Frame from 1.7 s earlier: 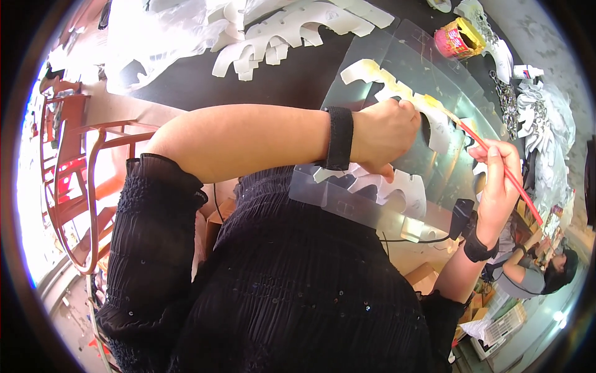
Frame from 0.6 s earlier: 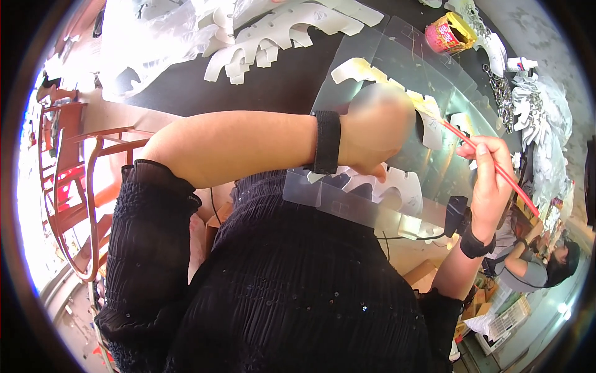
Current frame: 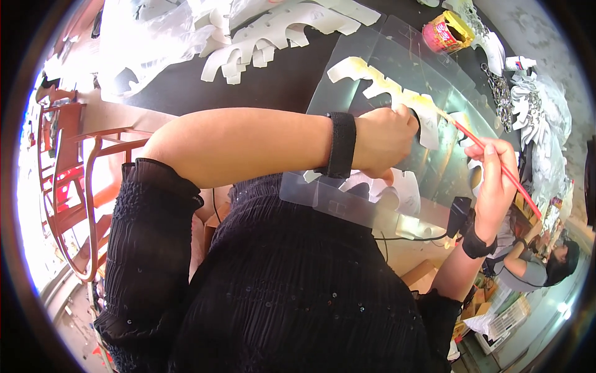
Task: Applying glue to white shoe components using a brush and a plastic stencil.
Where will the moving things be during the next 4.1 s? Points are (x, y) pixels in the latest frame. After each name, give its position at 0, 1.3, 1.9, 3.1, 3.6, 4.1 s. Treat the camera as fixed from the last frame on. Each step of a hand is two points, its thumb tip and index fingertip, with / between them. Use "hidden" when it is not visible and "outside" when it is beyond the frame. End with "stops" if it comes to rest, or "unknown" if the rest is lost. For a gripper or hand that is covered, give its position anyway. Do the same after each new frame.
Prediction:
red-handled glue brush: (484, 147) (489, 146) (486, 147) (514, 164) (464, 139) (464, 145)
left hand: (382, 178)/(383, 141) (388, 178)/(408, 139) (387, 177)/(407, 139) (381, 178)/(401, 138) (337, 172)/(362, 141) (323, 162)/(351, 135)
right hand: (489, 146)/(480, 145) (495, 145)/(486, 141) (491, 145)/(483, 142) (518, 191)/(512, 175) (431, 139)/(445, 136) (435, 149)/(449, 145)

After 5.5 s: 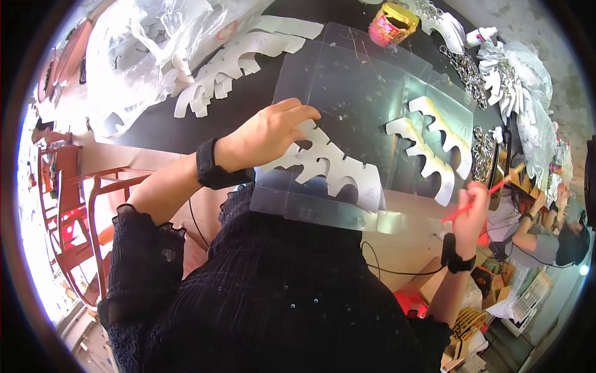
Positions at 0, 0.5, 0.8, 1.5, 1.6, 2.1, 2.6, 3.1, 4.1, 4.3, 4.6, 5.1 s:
red-handled glue brush: (484, 194) (490, 67) (459, 50) (454, 38) (467, 43) (489, 69) (469, 79) (472, 91) (495, 89) (480, 86) (469, 81) (475, 92)
white notched shoe component: (337, 157) (349, 100) (346, 99) (346, 99) (346, 99) (346, 99) (346, 99) (340, 89) stops
left hand: (295, 137)/(312, 119) (305, 91)/(312, 65) (374, 67)/(365, 12) (395, 59)/(382, 2) (395, 58)/(382, 3) (395, 60)/(383, 5) (365, 63)/(360, 33) (340, 147)/(352, 113) (343, 164)/(362, 134) (345, 160)/(362, 131) (346, 160)/(363, 130) (346, 155)/(365, 118)
right hand: (463, 192)/(471, 192) (503, 63)/(483, 62) (456, 40)/(442, 45) (453, 21)/(437, 34) (475, 28)/(456, 37) (502, 56)/(486, 60) (487, 94)/(480, 85) (490, 101)/(478, 95) (512, 112)/(506, 105) (501, 106)/(494, 96) (485, 98)/(477, 85) (483, 96)/(476, 88)

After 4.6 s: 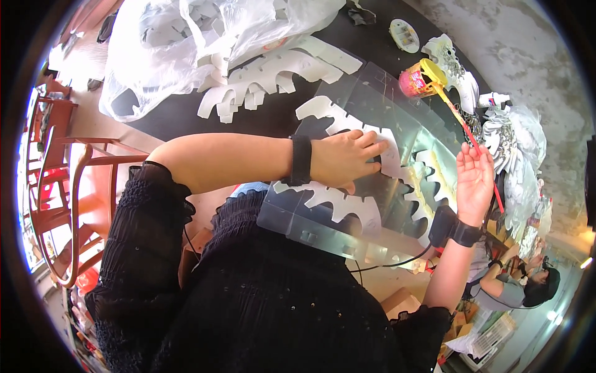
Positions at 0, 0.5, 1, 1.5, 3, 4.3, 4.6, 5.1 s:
red-handled glue brush: (475, 143) (478, 154) (508, 160) (460, 149) (409, 153) (436, 170) (434, 178) (432, 185)
white notched shoe component: (356, 125) (356, 125) (356, 135) (359, 140) (352, 141) stops
left hand: (351, 191)/(372, 167) (352, 186)/(377, 156) (356, 202)/(381, 169) (333, 191)/(352, 148) (320, 204)/(334, 156) (327, 206)/(335, 161) (332, 206)/(357, 165) (337, 210)/(359, 171)
right hand: (485, 160)/(481, 148) (485, 159)/(480, 150) (512, 184)/(511, 176) (484, 171)/(474, 160) (429, 160)/(418, 154) (460, 173)/(445, 169) (451, 180)/(440, 176) (443, 188)/(434, 182)

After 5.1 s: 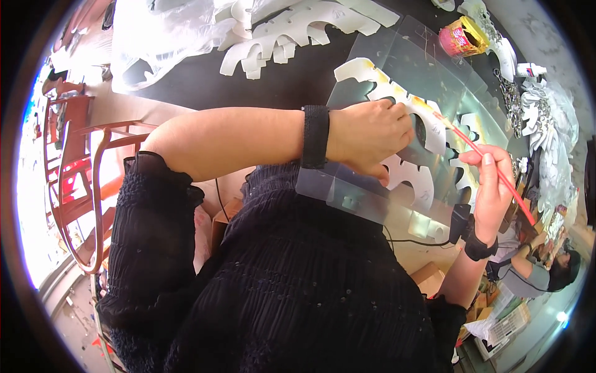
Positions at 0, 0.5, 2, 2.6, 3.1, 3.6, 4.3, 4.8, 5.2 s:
red-handled glue brush: (481, 152) (494, 166) (496, 164) (494, 166) (495, 169) (494, 161) (480, 158) (485, 156) (486, 161)
left hand: (380, 174)/(403, 132) (391, 179)/(420, 138) (390, 181)/(416, 142) (389, 181)/(415, 143) (390, 182)/(417, 143) (388, 182)/(415, 144) stops
right hand: (492, 157)/(482, 149) (502, 168)/(493, 160) (500, 165)/(491, 159) (499, 165)/(490, 161) (501, 166)/(492, 162) (499, 162)/(490, 158) (486, 158)/(478, 151) (493, 159)/(484, 153) (495, 162)/(486, 159)

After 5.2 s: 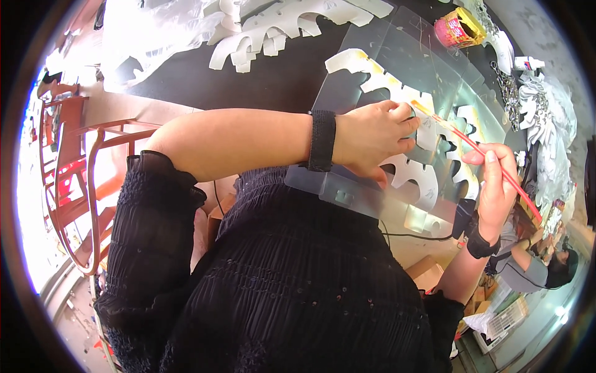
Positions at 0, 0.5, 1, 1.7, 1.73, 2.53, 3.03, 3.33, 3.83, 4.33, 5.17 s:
red-handled glue brush: (484, 154) (489, 157) (496, 164) (485, 144) (482, 145) (471, 131) (476, 144) (475, 146) (481, 145) (473, 133) (474, 145)
right hand: (493, 155)/(484, 151) (499, 157)/(490, 153) (501, 160)/(491, 157) (496, 149)/(485, 145) (493, 148)/(483, 145) (479, 133)/(469, 126) (484, 142)/(473, 137) (483, 143)/(472, 139) (489, 142)/(478, 139) (479, 131)/(468, 126) (481, 144)/(472, 140)

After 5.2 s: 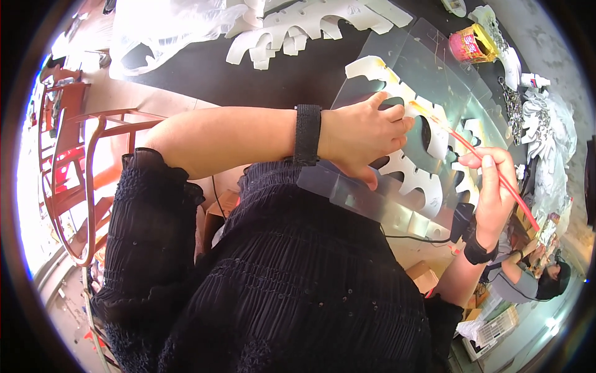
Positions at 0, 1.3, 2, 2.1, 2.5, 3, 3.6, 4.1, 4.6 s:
red-handled glue brush: (481, 158) (495, 158) (472, 127) (468, 129) (475, 138) (471, 131) (475, 139) (469, 121) (464, 111)
left hand: (369, 178)/(398, 137) (369, 178)/(398, 136) (358, 156)/(384, 108) (354, 155)/(379, 107) (354, 159)/(376, 108) stops
right hand: (487, 157)/(478, 153) (499, 154)/(490, 150) (485, 130)/(472, 118) (480, 131)/(468, 121) (484, 136)/(472, 131) (481, 129)/(469, 126) (485, 137)/(475, 133) (475, 117)/(464, 112) (470, 108)/(460, 103)

